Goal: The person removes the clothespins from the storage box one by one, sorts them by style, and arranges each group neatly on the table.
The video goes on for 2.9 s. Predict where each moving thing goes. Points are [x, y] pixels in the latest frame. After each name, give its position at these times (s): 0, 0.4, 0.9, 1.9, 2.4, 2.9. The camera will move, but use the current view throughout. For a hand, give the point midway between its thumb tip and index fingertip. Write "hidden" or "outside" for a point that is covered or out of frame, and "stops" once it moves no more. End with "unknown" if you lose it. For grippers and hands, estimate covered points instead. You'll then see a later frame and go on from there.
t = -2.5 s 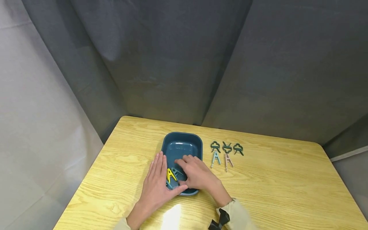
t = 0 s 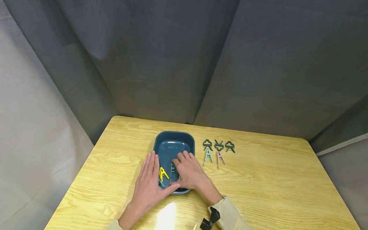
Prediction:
dark teal clothespin: [173, 170] [173, 169] [171, 169] [173, 169] [180, 165] [193, 165]
right hand: [177, 171] [177, 172] [176, 170] [177, 172] [182, 167] [196, 166]

